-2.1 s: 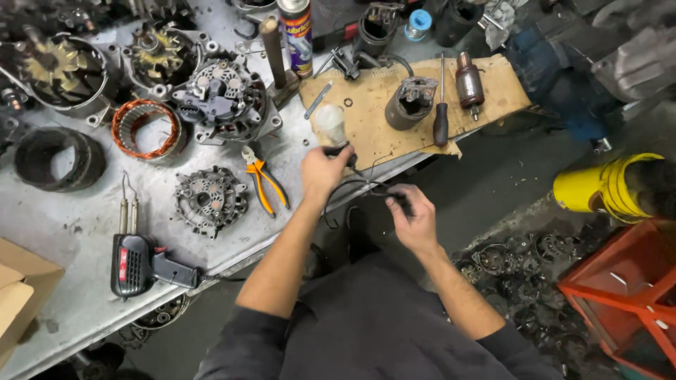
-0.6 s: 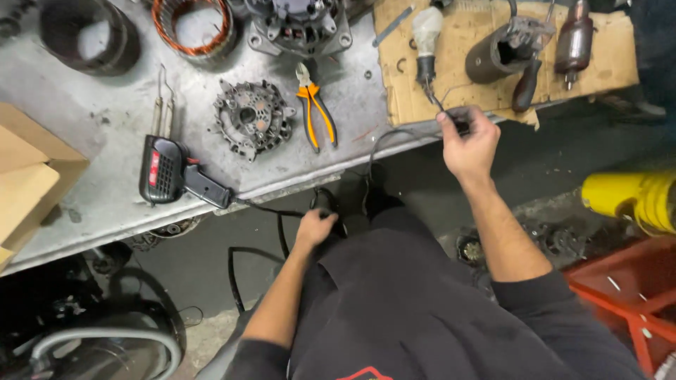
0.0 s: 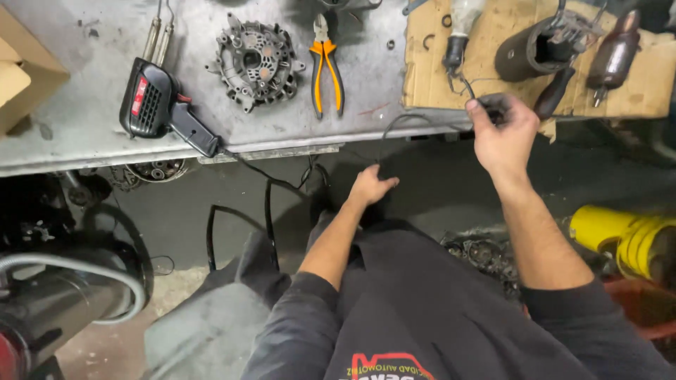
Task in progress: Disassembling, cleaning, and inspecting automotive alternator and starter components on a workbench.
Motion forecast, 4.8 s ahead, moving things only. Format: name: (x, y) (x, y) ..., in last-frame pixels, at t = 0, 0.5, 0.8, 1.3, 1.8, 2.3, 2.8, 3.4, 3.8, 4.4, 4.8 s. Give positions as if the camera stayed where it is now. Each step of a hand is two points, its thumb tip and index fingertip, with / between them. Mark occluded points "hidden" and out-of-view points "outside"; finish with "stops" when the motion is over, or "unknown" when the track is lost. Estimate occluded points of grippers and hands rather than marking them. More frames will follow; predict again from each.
test lamp with bulb and black cord: (455, 53) (452, 47) (450, 43) (452, 45) (462, 54) (487, 47) (480, 63) (488, 65) (454, 62) (504, 53) (529, 57)
left hand: (397, 185)/(384, 174) (306, 234)/(299, 229) (262, 248)/(256, 248) (203, 243)/(204, 251) (185, 337)/(179, 336) (336, 291)/(335, 299) (377, 260)/(376, 280) (361, 271)/(338, 284) (253, 239)/(241, 256) (342, 219)/(311, 225) (479, 233)/(488, 195)
right hand: (471, 109)/(476, 109) (502, 86)/(505, 83) (507, 81)/(509, 78) (519, 73)/(523, 64) (498, 71)/(505, 64) (476, 136)/(514, 113) (382, 212)/(372, 219) (372, 212)/(369, 214) (463, 233)/(461, 236) (649, 295)/(628, 284) (477, 217)/(479, 209)

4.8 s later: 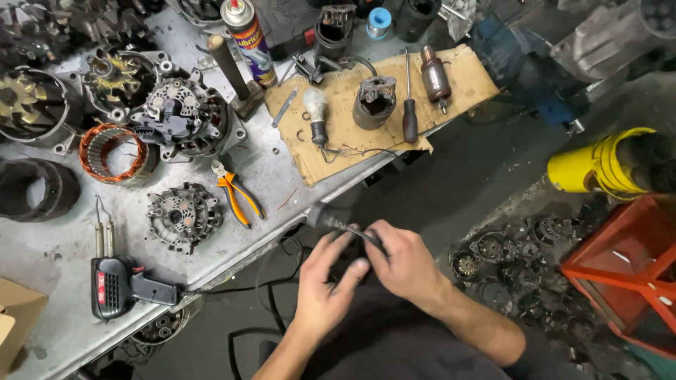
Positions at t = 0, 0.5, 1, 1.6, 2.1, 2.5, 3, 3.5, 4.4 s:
test lamp with bulb and black cord: (318, 131) (309, 126) (302, 130) (300, 129) (302, 127) (301, 128) (302, 132) (300, 127) (310, 127)
left hand: (366, 265)/(357, 232) (289, 286)/(292, 279) (266, 302)/(275, 290) (262, 296)/(263, 297) (273, 274)/(276, 270) (272, 274)/(275, 270) (265, 271)/(268, 264) (283, 252)/(282, 263) (323, 148)/(321, 151)
right hand: (370, 248)/(368, 240) (371, 191)/(381, 169) (374, 178)/(373, 178) (375, 173)/(369, 178) (373, 169)/(369, 176) (373, 170)/(369, 177) (370, 170)/(368, 181) (361, 183)/(358, 179) (384, 180)/(380, 173)

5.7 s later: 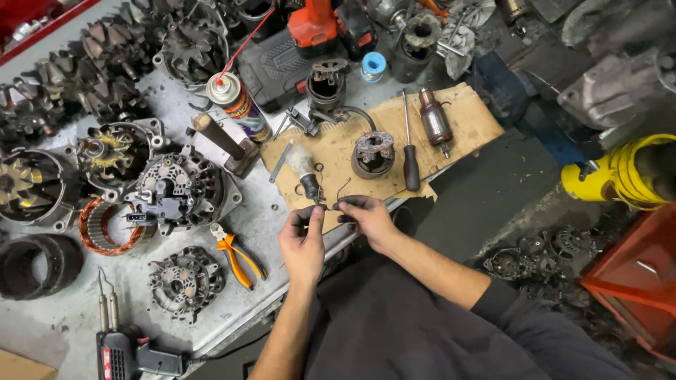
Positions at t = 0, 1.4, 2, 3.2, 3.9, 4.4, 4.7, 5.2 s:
test lamp with bulb and black cord: (309, 184) (350, 192) (361, 191) (360, 189) (367, 193) stops
left hand: (318, 211)/(322, 216) (325, 227)/(331, 232) (333, 230)/(341, 231) (328, 208)/(330, 201) (356, 190)/(352, 184) (366, 178)/(358, 179) (368, 169)/(360, 174) (369, 173)/(362, 176)
right hand: (337, 206)/(340, 201) (388, 200)/(385, 200) (388, 205)/(393, 196) (385, 200)/(386, 189) (394, 206)/(393, 197) stops

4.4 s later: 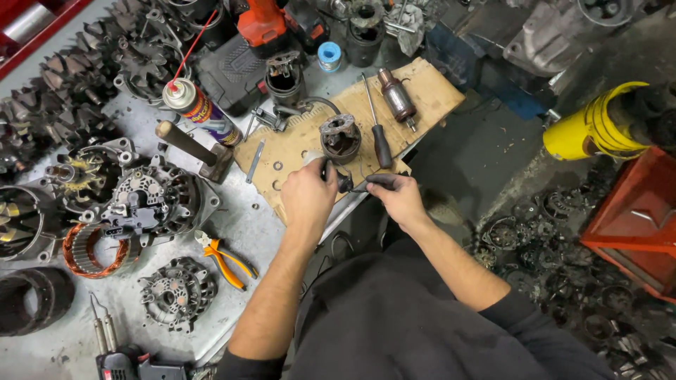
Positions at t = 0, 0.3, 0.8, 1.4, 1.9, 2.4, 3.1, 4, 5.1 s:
left hand: (331, 166)/(326, 169) (333, 158)/(328, 165) (333, 161)/(329, 165) (331, 157)/(327, 163) (332, 158)/(329, 162) (335, 154)/(331, 159) stops

